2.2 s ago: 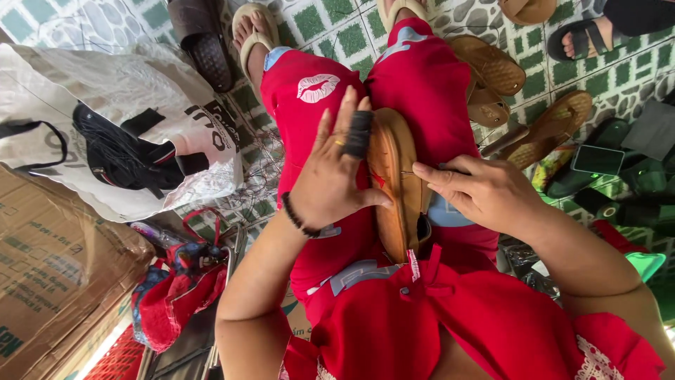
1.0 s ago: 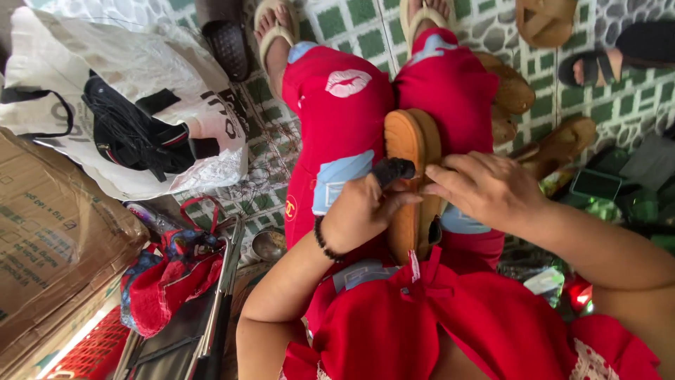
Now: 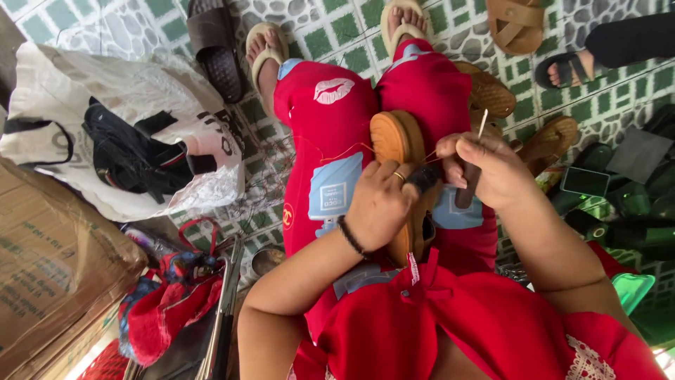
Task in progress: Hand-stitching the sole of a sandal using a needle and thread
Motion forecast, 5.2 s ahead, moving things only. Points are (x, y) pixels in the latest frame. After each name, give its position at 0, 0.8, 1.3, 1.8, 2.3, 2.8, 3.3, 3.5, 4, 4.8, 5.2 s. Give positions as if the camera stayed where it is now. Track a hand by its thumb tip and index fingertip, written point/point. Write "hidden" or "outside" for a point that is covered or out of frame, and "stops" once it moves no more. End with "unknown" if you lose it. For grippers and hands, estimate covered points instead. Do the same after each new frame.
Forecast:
tan sandal being stitched: (403, 185) (406, 178) (406, 178) (406, 178) (406, 178) (406, 178) (408, 191) (386, 182) (394, 166) (393, 175) (376, 160)
stitching awl with brown handle: (470, 171) (566, 156) (451, 182) (589, 159) (597, 164) (605, 144) (615, 169) (614, 176) (562, 160) (436, 160) (414, 145)
thin orange thread: (424, 161) (451, 167) (386, 91) (430, 124) (476, 158) (469, 156) hidden hidden hidden (350, 155) (417, 93)
left hand: (416, 180)/(410, 193) (376, 179)/(390, 165) outside (238, 121)/(194, 101) (582, 209)/(530, 176) (565, 187)/(556, 163) (435, 170)/(386, 109) (414, 175)/(374, 140) (418, 148)/(384, 134) (322, 159)/(315, 163) (378, 182)/(351, 80)
right hand: (464, 149)/(445, 150) (574, 134)/(575, 128) (431, 190)/(432, 192) (606, 132)/(627, 93) (621, 136)/(613, 113) (592, 148)/(620, 112) (615, 166)/(645, 140) (625, 172)/(650, 136) (555, 159)/(577, 128) (429, 169)/(410, 153) (416, 158)/(390, 144)

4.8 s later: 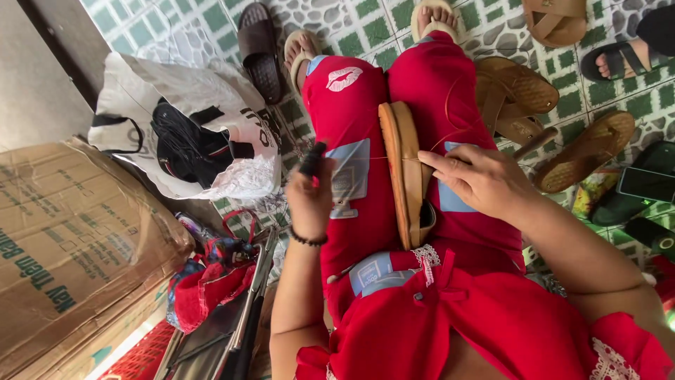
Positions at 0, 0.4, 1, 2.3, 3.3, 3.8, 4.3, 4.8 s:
tan sandal being stitched: (407, 175) (394, 163) (394, 163) (402, 166) stops
stitching awl with brown handle: (447, 163) (429, 149) (409, 148) (505, 143) (430, 168) outside (465, 185) (480, 141)
thin orange thread: (371, 158) (436, 104) (436, 104) (435, 143) (348, 131) (479, 158) (400, 144) (399, 143)
left hand: (344, 159)/(339, 163) (394, 182)/(372, 91) (400, 175)/(376, 92) (379, 148)/(371, 142) (403, 193)/(400, 201) (367, 171)/(357, 153) (388, 11)/(391, 33) (260, 71)/(262, 83)
right hand: (441, 171)/(423, 156) (430, 161)/(406, 148) (406, 159)/(409, 147) (503, 148)/(475, 134) (411, 167)/(399, 166) outside (448, 199)/(441, 207) (488, 135)/(472, 132)

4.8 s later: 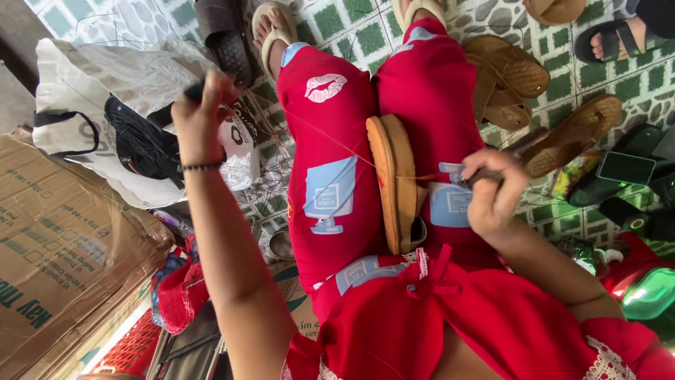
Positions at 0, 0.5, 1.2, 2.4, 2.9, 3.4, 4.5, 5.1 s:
tan sandal being stitched: (395, 184) (393, 189) (391, 186) (388, 191) (388, 191) (388, 191) (388, 191) (376, 191)
stitching awl with brown handle: (480, 177) (421, 181) (399, 176) (467, 194) (449, 193) outside (420, 166) (403, 172)
thin orange thread: (390, 172) (428, 153) (428, 153) (394, 176) (354, 165) (461, 160) (351, 163) (356, 163)
left hand: (221, 78)/(225, 89) (386, 206)/(365, 113) (380, 194)/(347, 129) (338, 135)/(333, 136) (416, 235)/(410, 234) (354, 210)/(347, 186) (259, 119)/(230, 96) (388, 197)/(370, 124)
right hand: (489, 175)/(470, 162) (422, 189)/(403, 172) (404, 181)/(403, 168) (451, 195)/(439, 156) (427, 196)/(412, 191) outside (423, 167)/(405, 156) (410, 174)/(396, 169)

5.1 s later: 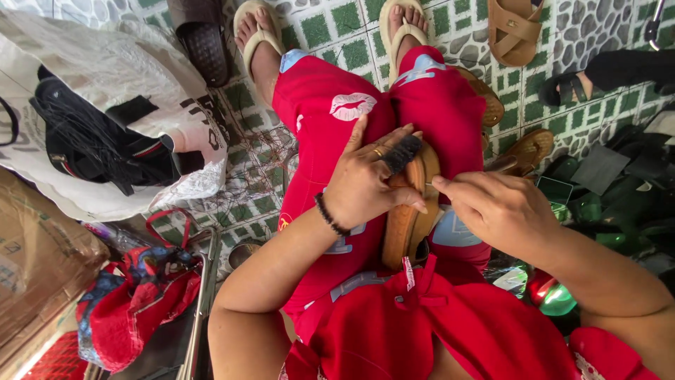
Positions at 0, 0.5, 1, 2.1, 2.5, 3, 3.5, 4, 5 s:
tan sandal being stitched: (411, 204) (406, 202) (419, 206) (412, 212) (418, 211) (424, 210) (431, 208) (431, 220) (460, 216)
stitching awl with brown handle: (448, 188) (435, 183) (448, 188) (462, 176) (458, 183) (471, 189) (470, 185) (470, 188) (493, 172)
thin orange thread: (389, 174) (405, 176) (405, 194) hidden hidden hidden hidden hidden (429, 144)
left hand: (428, 211)/(418, 136) (399, 231)/(385, 221) (401, 213)/(397, 192) (416, 189)/(412, 182) unknown
right hand: (454, 190)/(441, 184) (444, 187)/(436, 171) (442, 196)/(436, 181) (454, 158)/(437, 168) (456, 139)/(439, 156) (472, 148)/(455, 165) (471, 145)/(454, 160) (475, 151)/(455, 165) (499, 131)/(479, 146)

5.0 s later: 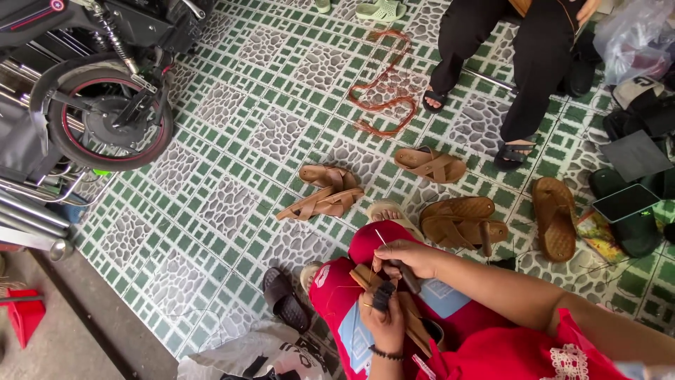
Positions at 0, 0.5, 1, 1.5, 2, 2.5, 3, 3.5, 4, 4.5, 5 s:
tan sandal being stitched: (399, 310) (398, 309) (398, 307) (399, 307) (399, 303) (403, 300) (400, 302) (398, 298) (409, 300) (400, 310) (409, 304)
thin orange thread: (353, 287) (354, 286) (355, 286) (354, 286) (350, 283) (346, 279) (349, 274) (359, 278) hidden hidden hidden
left hand: (394, 291)/(391, 285) (395, 289)/(392, 286) (396, 287)/(393, 282) (395, 287)/(393, 283) (392, 280)/(388, 281) (388, 278)/(384, 280) (389, 273)/(385, 276) (396, 275)/(389, 281) (401, 286)/(388, 294) (391, 298)/(387, 297) (387, 310)/(379, 304)
right hand: (379, 253)/(378, 267) (380, 253)/(379, 266) (380, 252)/(378, 265) (379, 251)/(379, 266) (381, 248)/(382, 260) (381, 242)/(379, 255) (378, 240)/(380, 252) (386, 245)/(390, 252) (388, 251)/(387, 261) (382, 259)/(378, 272) (385, 286)/(377, 284)

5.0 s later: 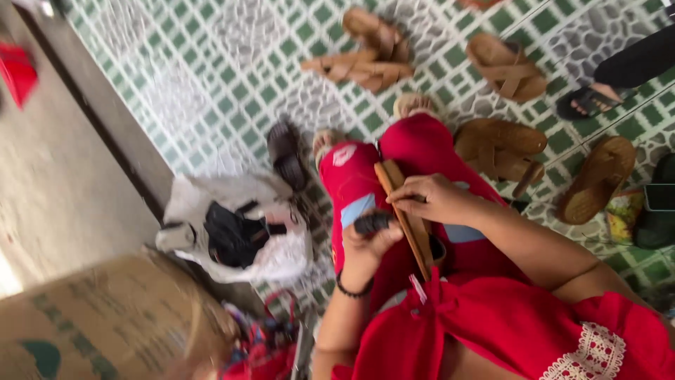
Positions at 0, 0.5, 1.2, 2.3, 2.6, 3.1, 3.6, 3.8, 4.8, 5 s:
tan sandal being stitched: (411, 218) (411, 218) (411, 218) (378, 215) (371, 214) (341, 202) (363, 202) (370, 200) (372, 219) (373, 214)
stitching awl with brown handle: (416, 197) (583, 143) (393, 178) (377, 174) (369, 179) (363, 179) (379, 181) (397, 170) (396, 181) (383, 194)
thin orange thread: hidden (415, 187) (338, 154) (352, 183) (352, 183) (352, 183) (349, 192) (357, 186) (328, 189) (320, 182)
left hand: (400, 235)/(394, 226) (360, 218)/(353, 207) (304, 97)/(308, 99) (356, 203)/(336, 163) (360, 202)/(340, 168) (338, 215)/(329, 204) (346, 200)/(337, 186) (351, 193)/(339, 177) (359, 189)/(359, 200) (350, 211)/(353, 208)
right hand: (402, 207)/(393, 202) (570, 110)/(558, 111) (379, 188)/(378, 191) (385, 180)/(361, 174) (378, 181)/(362, 175) (370, 178)/(360, 170) (379, 189)/(370, 176) (406, 174)/(377, 171) (385, 169)/(381, 178) (369, 196)/(362, 195)

